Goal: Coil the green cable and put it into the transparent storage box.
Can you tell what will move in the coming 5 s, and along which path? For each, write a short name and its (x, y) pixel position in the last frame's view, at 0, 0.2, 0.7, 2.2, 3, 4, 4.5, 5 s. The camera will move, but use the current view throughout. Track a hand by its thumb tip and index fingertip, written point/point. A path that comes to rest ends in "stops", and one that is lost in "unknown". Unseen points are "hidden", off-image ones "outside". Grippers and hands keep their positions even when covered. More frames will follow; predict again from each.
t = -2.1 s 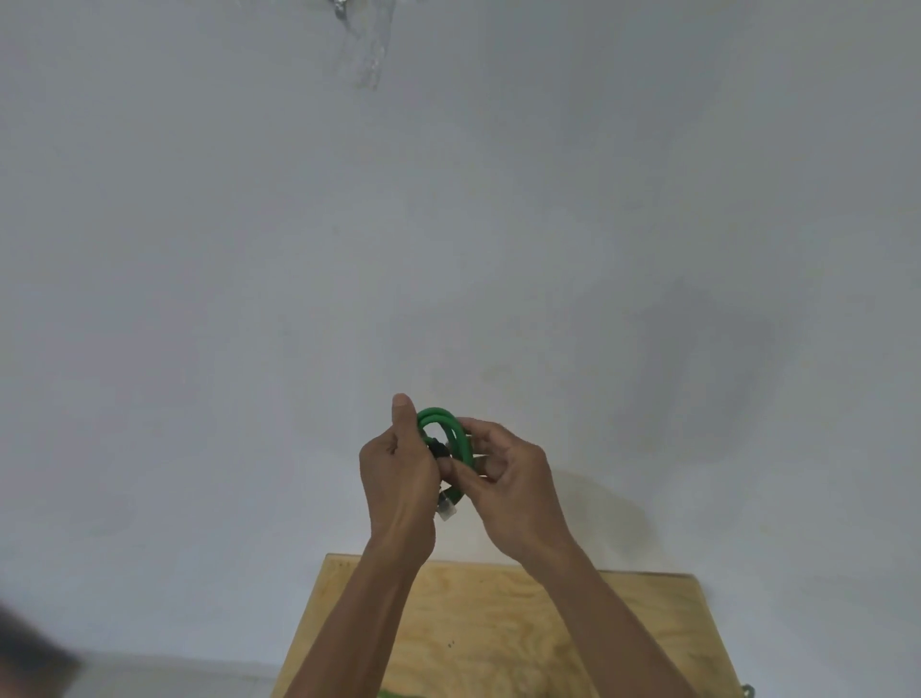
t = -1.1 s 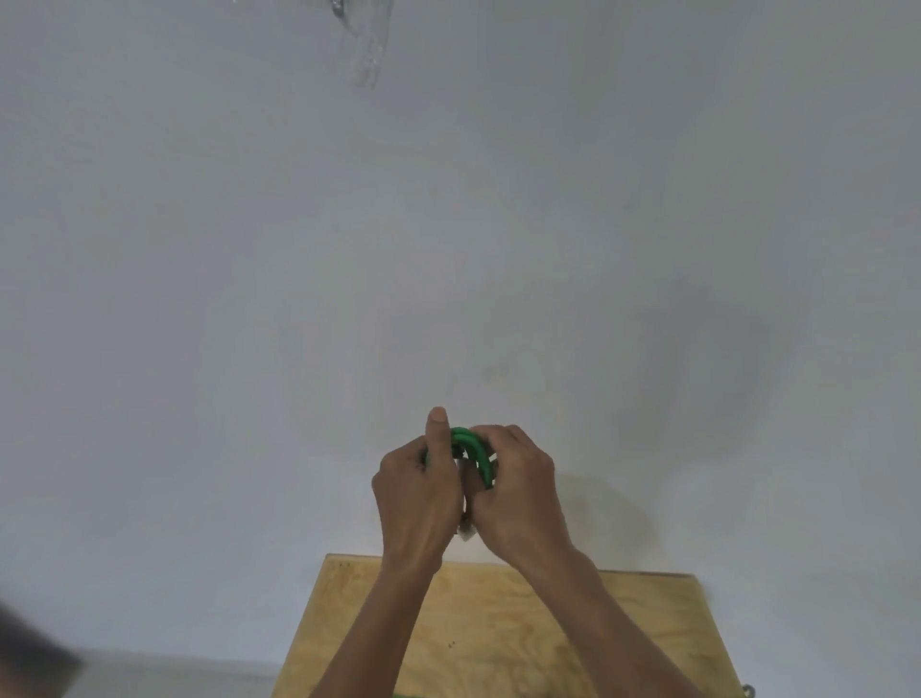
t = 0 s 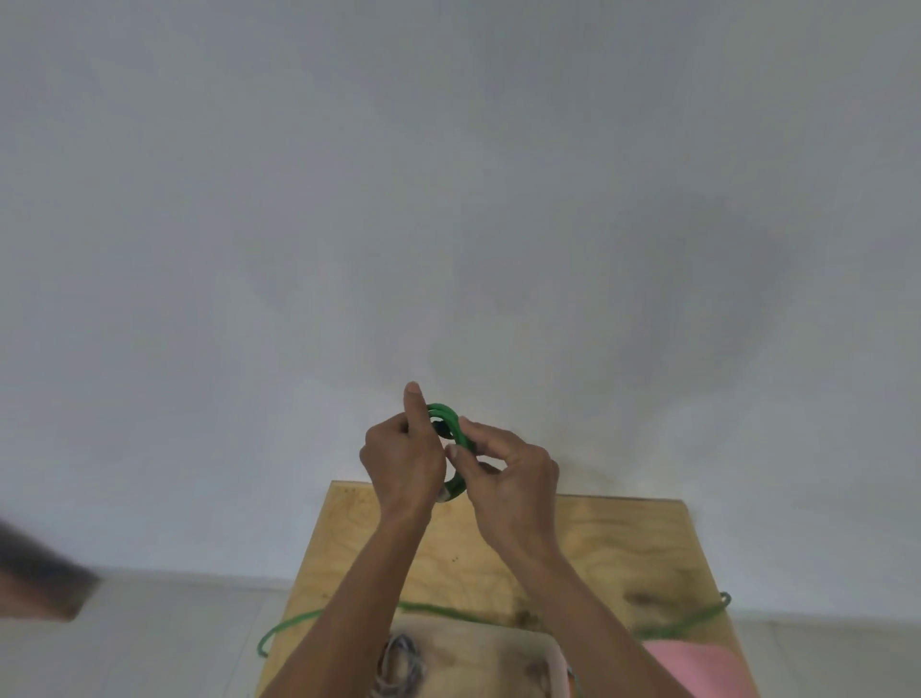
green cable: (450, 443) (441, 470) (419, 563) (436, 681) (440, 674) stops
green cable: (468, 616) (468, 616) (468, 616) (468, 616) (468, 616) (385, 521) (340, 498) (326, 560)
transparent storage box: (472, 662) (472, 662) (472, 662) outside (455, 682) stops
left hand: (410, 382)/(430, 451) (405, 405)/(434, 463) (403, 506)/(419, 547) (354, 657)/(360, 643) (336, 600)/(341, 598) (340, 547)/(344, 548) (327, 499)/(331, 520) (377, 385)/(395, 406)
right hand: (455, 449)/(457, 421) (450, 468)/(454, 443) (438, 554)/(444, 537) (454, 683)/(458, 659) (428, 582)/(429, 576) (424, 540)/(419, 533) (376, 413)/(380, 409) (440, 488)/(423, 485)

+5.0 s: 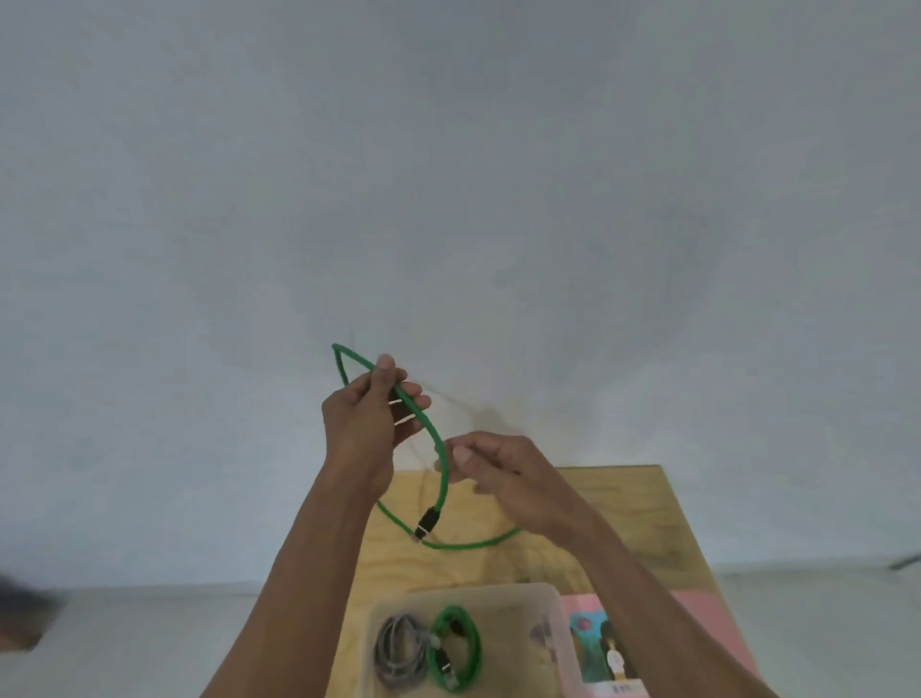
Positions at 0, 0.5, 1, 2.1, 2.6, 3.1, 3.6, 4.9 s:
green cable: (386, 511) (399, 435) (386, 407) (485, 329) (538, 321) (550, 324) (496, 333) (502, 316)
left hand: (391, 357)/(410, 377) (520, 371)/(525, 405) (500, 322)/(520, 339) (466, 229)/(488, 232) (529, 262)/(575, 332) (577, 259)/(599, 278) (513, 277)/(527, 307) (522, 271)/(531, 297)
right hand: (460, 452)/(442, 451) (520, 410)/(503, 414) (514, 351)/(501, 314) (493, 342)/(477, 331) (540, 285)/(547, 270) (537, 339)/(547, 359) (533, 340)/(523, 326) (527, 369)/(514, 348)

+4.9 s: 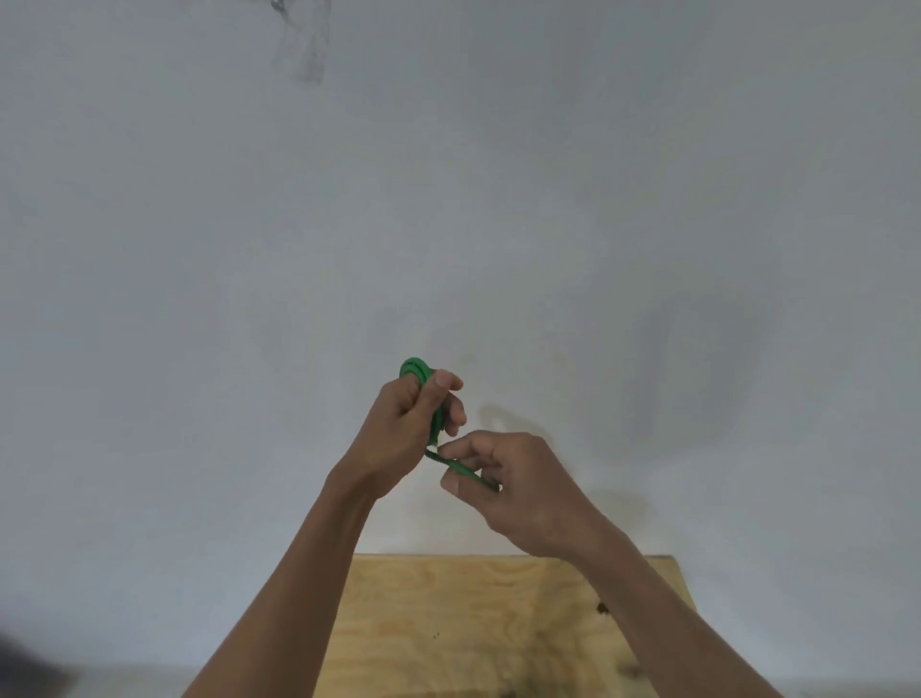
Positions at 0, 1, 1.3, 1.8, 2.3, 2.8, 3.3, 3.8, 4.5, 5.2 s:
green cable: (433, 414) (486, 475) (450, 422) (438, 471) (432, 469) (462, 480) (445, 466) (434, 436) (447, 457) (412, 478)
left hand: (445, 373)/(461, 395) (493, 409)/(523, 477) (454, 371)/(476, 398) (456, 420)/(471, 483) (450, 405)/(437, 480) (472, 403)/(473, 465) (410, 397)/(409, 461) (404, 402)/(406, 465) (415, 409)/(409, 470) (386, 425)/(398, 487)
right hand: (448, 472)/(439, 449) (480, 406)/(479, 425) (458, 466)/(443, 473) (454, 451)/(463, 430) (453, 433)/(465, 436) (464, 425)/(475, 424) (463, 436)/(445, 418) (441, 462)/(432, 453) (443, 461)/(446, 443) (416, 479)/(427, 458)

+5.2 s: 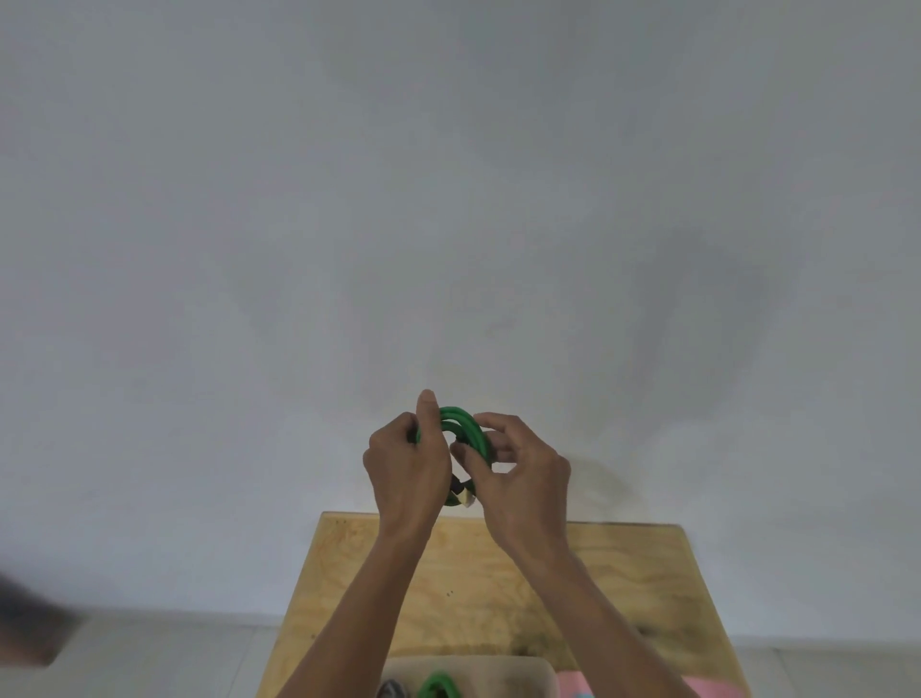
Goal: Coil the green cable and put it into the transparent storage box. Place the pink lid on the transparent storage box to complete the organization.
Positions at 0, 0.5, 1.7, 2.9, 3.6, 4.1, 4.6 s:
green cable: (462, 443) (444, 473) outside outside outside stops
transparent storage box: (469, 678) (469, 678) (469, 678) outside outside stops
left hand: (426, 388)/(437, 452) (412, 414)/(435, 451) (367, 694)/(341, 651) outside/(348, 665) (370, 669)/(363, 623) (536, 673)/(532, 642) outside/(627, 670)
right hand: (457, 445)/(470, 423) (444, 463)/(462, 439) outside outside/(509, 685) (527, 671)/(536, 636) outside/(642, 673) outside

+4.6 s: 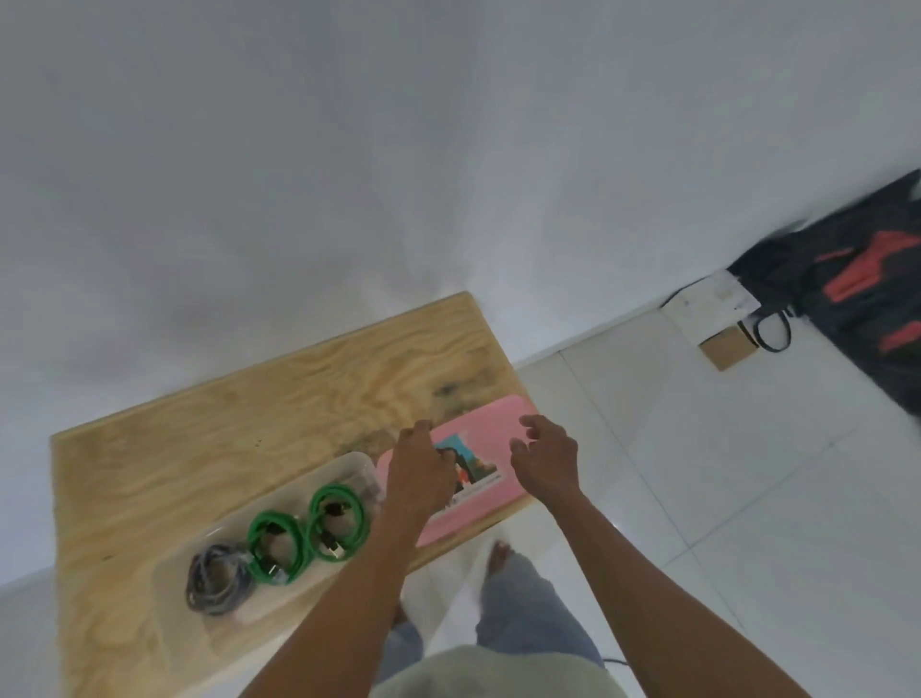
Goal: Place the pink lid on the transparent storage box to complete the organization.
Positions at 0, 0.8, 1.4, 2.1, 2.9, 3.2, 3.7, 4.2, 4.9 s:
pink lid with picture sticker: (472, 465) (483, 444) (485, 404) (264, 549) (275, 554) (280, 553) (277, 549) (278, 548) (251, 491)
left hand: (444, 447)/(431, 425) (479, 451)/(416, 429) (484, 408)/(405, 402) (252, 586)/(165, 556) (260, 601)/(175, 564) (262, 599)/(179, 557) (253, 594)/(175, 540) (254, 587)/(171, 537) (223, 536)/(189, 500)
right hand: (515, 440)/(522, 419) (538, 429)/(531, 390) (531, 382)/(545, 347) (327, 533)/(368, 462) (344, 530)/(370, 471) (345, 532)/(374, 473) (331, 533)/(356, 453) (316, 543)/(350, 463) (300, 495)/(319, 447)

